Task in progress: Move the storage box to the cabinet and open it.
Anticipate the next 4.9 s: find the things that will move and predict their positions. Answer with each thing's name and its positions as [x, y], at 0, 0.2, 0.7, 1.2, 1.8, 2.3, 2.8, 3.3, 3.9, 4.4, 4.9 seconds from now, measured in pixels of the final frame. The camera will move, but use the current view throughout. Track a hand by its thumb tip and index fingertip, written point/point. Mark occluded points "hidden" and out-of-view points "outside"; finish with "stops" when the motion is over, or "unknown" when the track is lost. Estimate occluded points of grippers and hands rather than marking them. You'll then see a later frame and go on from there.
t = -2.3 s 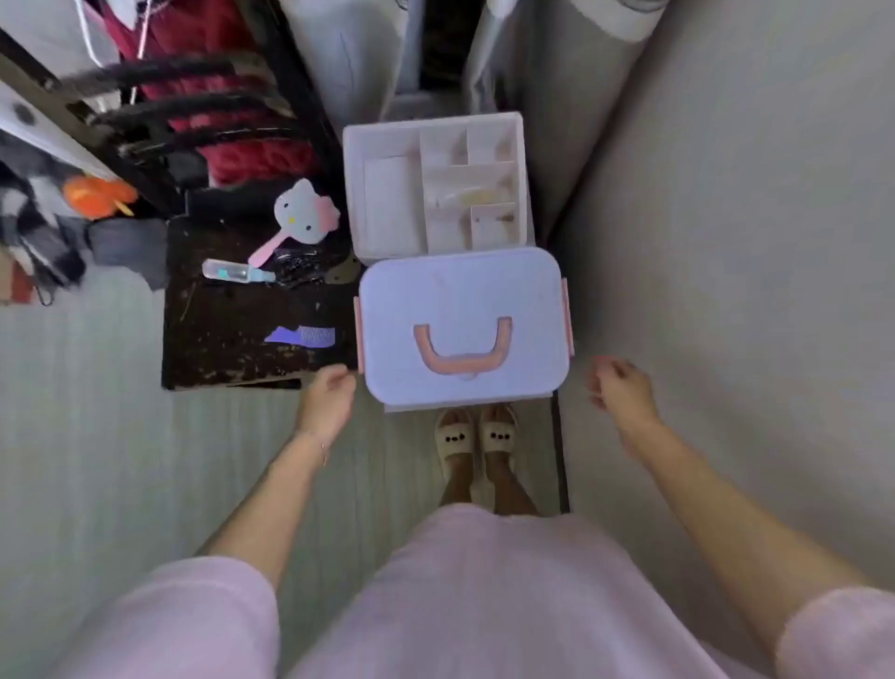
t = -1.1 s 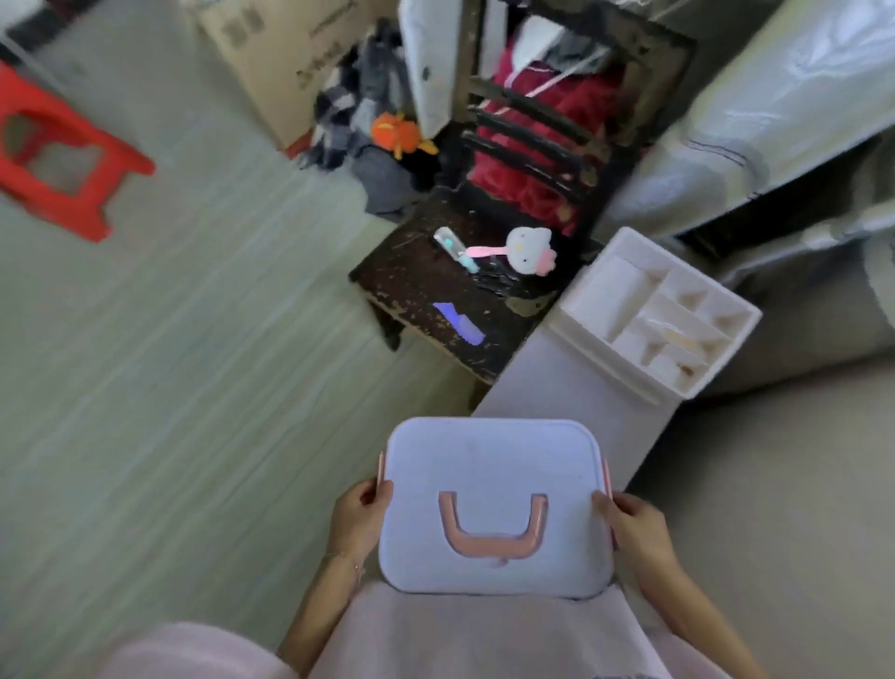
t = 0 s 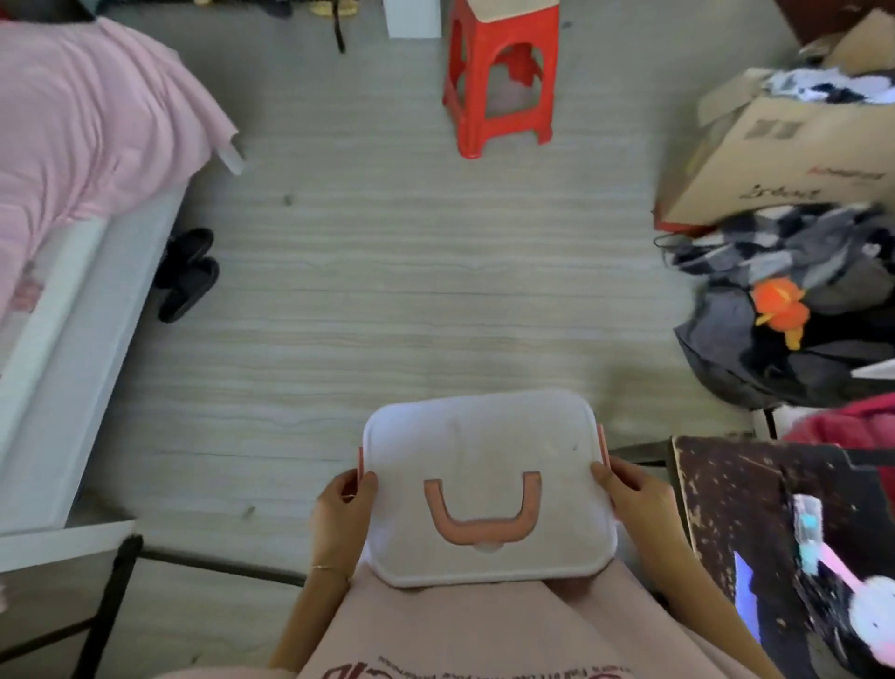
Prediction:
pink storage box base: [487, 501] [496, 400] [424, 254] [370, 133] [387, 3] outside outside outside outside outside outside
white box lid with pink handle: [487, 487] [495, 388] [423, 245] [370, 126] outside outside outside outside outside outside outside
left hand: [369, 476]/[376, 476] [381, 377]/[389, 383] [324, 244]/[328, 242] [283, 129]/[288, 129] outside outside outside outside outside outside outside
right hand: [592, 467]/[586, 465] [596, 360]/[589, 363] [507, 216]/[499, 217] [439, 95]/[433, 99] outside outside outside outside outside outside outside

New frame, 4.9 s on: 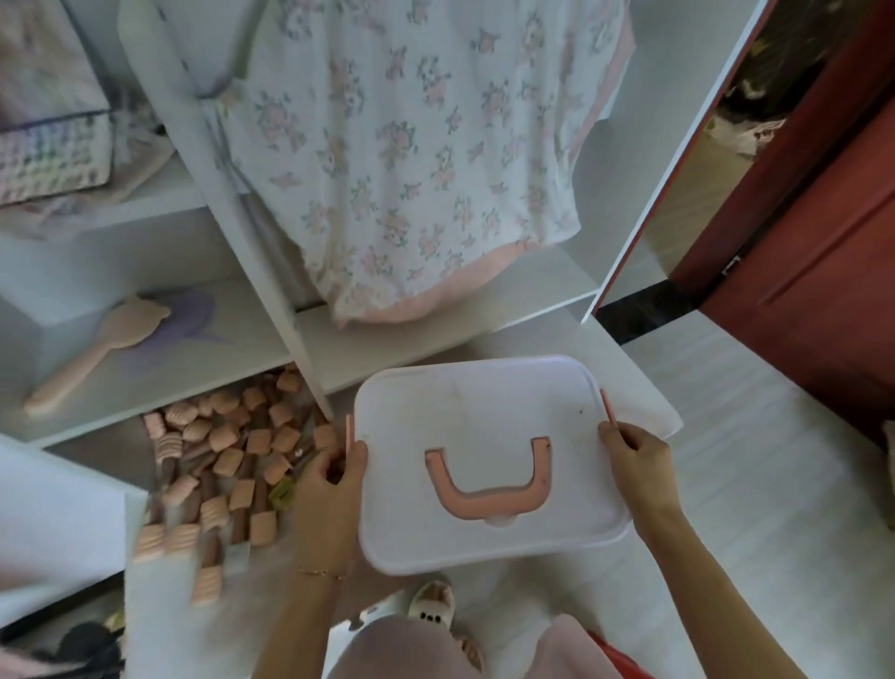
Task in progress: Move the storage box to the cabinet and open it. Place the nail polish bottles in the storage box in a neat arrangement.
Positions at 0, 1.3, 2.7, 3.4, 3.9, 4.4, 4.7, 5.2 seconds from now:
pink storage box base: [487, 479] [501, 399] [516, 427] stops
white box lid with pink handle: [487, 459] [496, 382] [525, 402] [503, 331] [449, 307] [442, 312] stops
left hand: [359, 439]/[368, 447] [366, 391]/[384, 401] [456, 437]/[409, 412] [401, 322]/[378, 311] [373, 313]/[349, 307] [398, 333]/[354, 302] [389, 336]/[356, 318] [508, 343]/[507, 331]
right hand: [601, 420]/[590, 437] [581, 319]/[571, 336] [540, 379]/[541, 403] [490, 262]/[488, 286] [443, 265]/[431, 275] [443, 300]/[431, 301] [455, 309]/[438, 312] [580, 309]/[564, 300]

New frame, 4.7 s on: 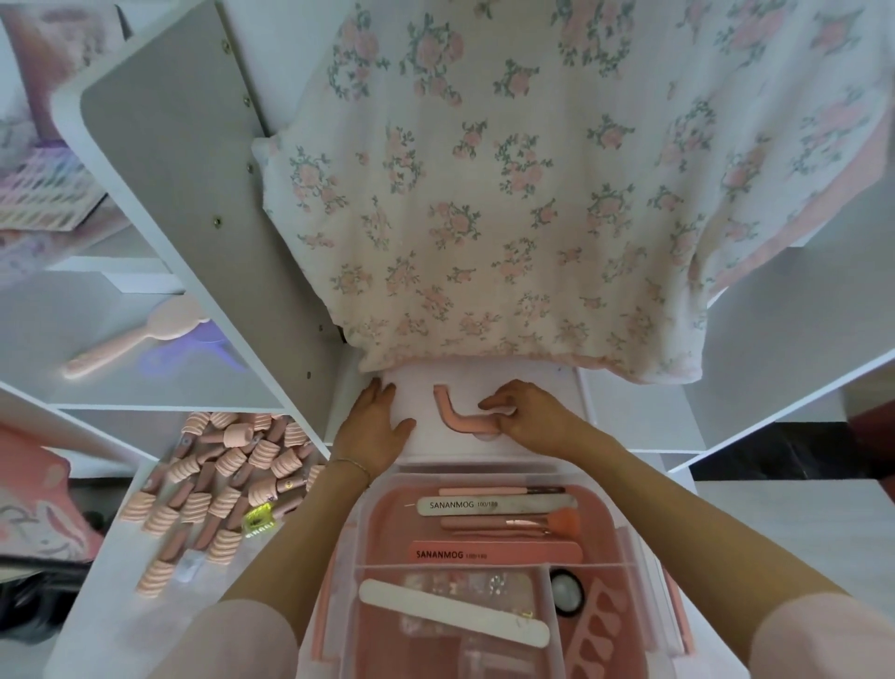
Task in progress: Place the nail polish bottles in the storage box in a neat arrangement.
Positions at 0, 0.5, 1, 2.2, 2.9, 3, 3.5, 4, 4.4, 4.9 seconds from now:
pink storage box base: [496, 581] [496, 581] [496, 581] [503, 631] [499, 612] [501, 604] [504, 636] [492, 646] [491, 646] [505, 627]
clear tray of manicure tools: [496, 563] [496, 563] [476, 582] [480, 582] [497, 572] [503, 572] [518, 588] [495, 602] [501, 605] [504, 609]
left hand: [411, 413]/[389, 376] [522, 505]/[529, 486] [630, 542]/[643, 550] [661, 555]/[655, 565] [360, 582]/[336, 558] [354, 590]/[341, 565] [311, 616]/[320, 597] [335, 626]/[344, 596] [280, 597]/[290, 581] [351, 600]/[347, 563]
right hand: [495, 412]/[477, 405] [648, 493]/[633, 467] [670, 587]/[652, 551] [684, 596]/[663, 570] [440, 596]/[420, 559] [427, 588]/[412, 556] [340, 550]/[357, 567] [344, 547]/[354, 571] [360, 575]/[367, 576] [509, 594]/[498, 596]

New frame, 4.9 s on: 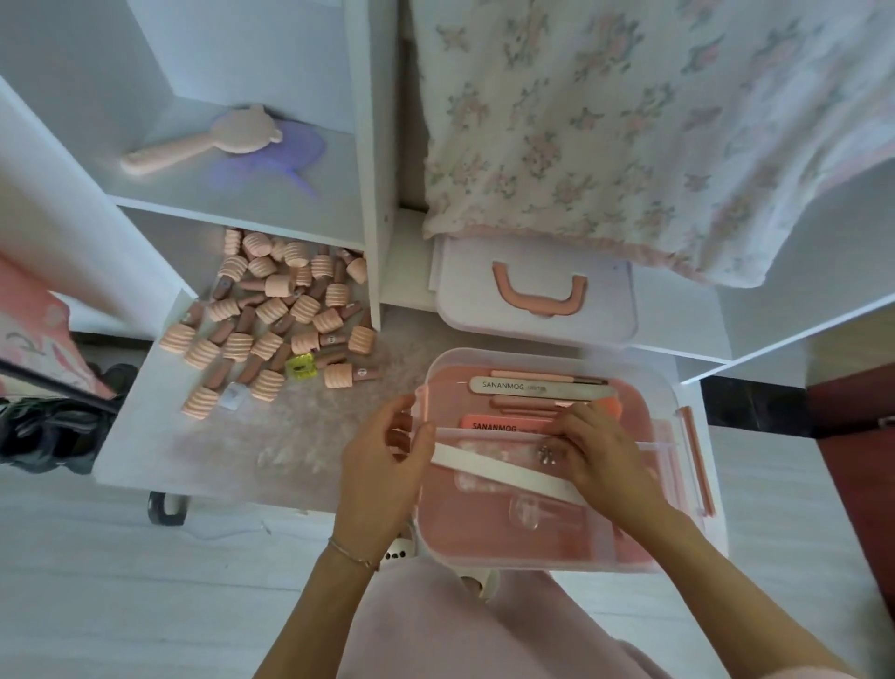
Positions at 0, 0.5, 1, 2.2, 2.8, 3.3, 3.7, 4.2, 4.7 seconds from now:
pink storage box base: [538, 483] [538, 483] [538, 483] [538, 483] [520, 479] [428, 485] [422, 488] [429, 487] [429, 487]
clear tray of manicure tools: [548, 455] [572, 379] [544, 310] stops
pink nail polish bottle: [203, 399] [203, 399] [203, 399] [203, 399] [203, 399] [203, 399] [203, 399] [206, 386] [184, 392]
left hand: [427, 421]/[424, 390] [435, 335]/[435, 300] [423, 259]/[428, 242] [450, 289]/[414, 257] [404, 417]/[409, 401] [309, 416]/[312, 398] [274, 392]/[281, 383] [206, 385]/[198, 374] [196, 385]/[190, 382]
right hand: [557, 442]/[547, 442] [584, 368]/[567, 366] [553, 283]/[536, 284] [665, 310]/[675, 291] [649, 439]/[643, 417] [558, 450]/[560, 418] [405, 404]/[406, 371] [321, 326]/[319, 324] [331, 340]/[339, 330]

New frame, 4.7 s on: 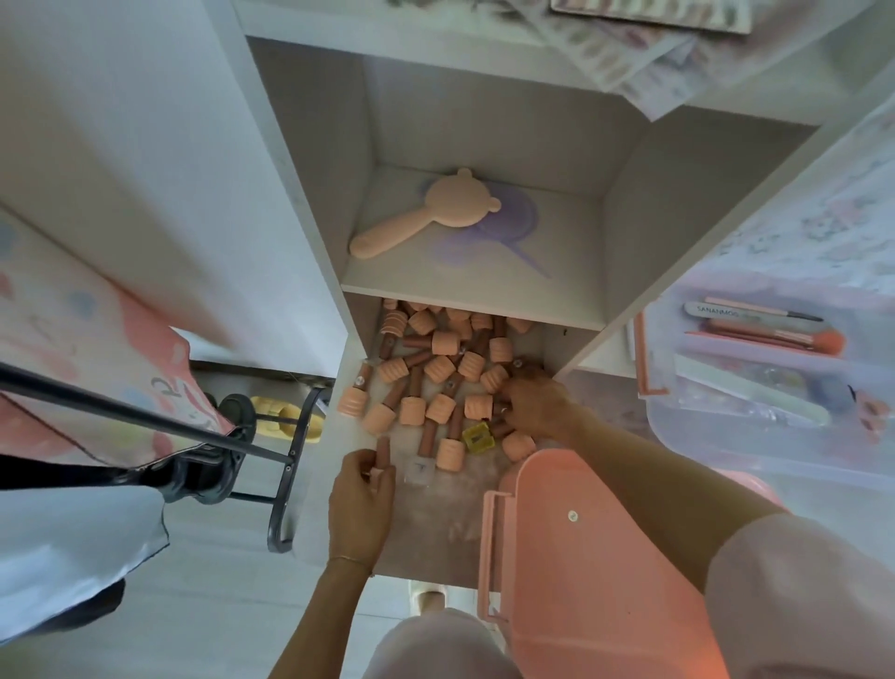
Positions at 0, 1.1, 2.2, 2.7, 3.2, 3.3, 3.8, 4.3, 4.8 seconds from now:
pink nail polish bottle: [512, 375] [590, 523] [539, 478] stops
pink nail polish bottle: [380, 469] [495, 485] [483, 497] [590, 516] [575, 503] [566, 500] [542, 496] [537, 493] [534, 492]
left hand: [389, 459]/[382, 456] [496, 479]/[489, 444] [481, 489]/[485, 466] [589, 522]/[605, 497] [527, 465]/[536, 440] [524, 468]/[529, 444] [522, 466]/[541, 447] [522, 466]/[529, 443] [519, 466]/[526, 444]
right hand: [504, 401]/[505, 387] [592, 531]/[578, 506] [543, 489]/[536, 467] [575, 539]/[583, 487] [565, 518]/[570, 505] [561, 513]/[560, 499] [544, 505]/[540, 473] [539, 498]/[531, 477] [546, 511]/[545, 495]

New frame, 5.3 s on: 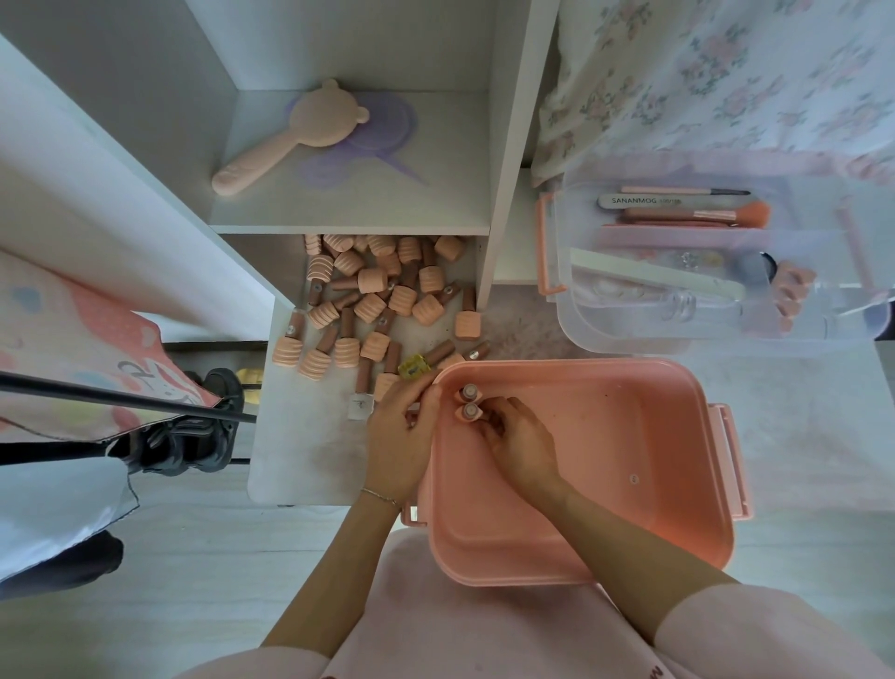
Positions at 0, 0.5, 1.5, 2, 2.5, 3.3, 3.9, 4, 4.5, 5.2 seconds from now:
pink nail polish bottle: [375, 344] [375, 344] [381, 343] [376, 334] [516, 437] [488, 442] [470, 432] [469, 431] [469, 430] hidden
pink nail polish bottle: [288, 349] [288, 349] [292, 354] [308, 391] [402, 415] [402, 422] [400, 422] [400, 422] [397, 425] [492, 445]
left hand: [434, 385]/[442, 364] [404, 383]/[420, 373] [298, 355]/[285, 348] [322, 392]/[304, 372] [418, 423]/[403, 396] [417, 424]/[398, 397] [416, 430]/[399, 401] [416, 429]/[399, 400] [415, 432]/[398, 404] [482, 449]/[482, 428]
right hand: [479, 419]/[477, 408] [500, 388]/[491, 375] [375, 344]/[394, 335] [372, 332]/[381, 315] [507, 453]/[505, 441] [496, 450]/[495, 436] [477, 442]/[479, 431] [476, 440]/[478, 430] [477, 442]/[480, 427] [507, 435]/[513, 438]

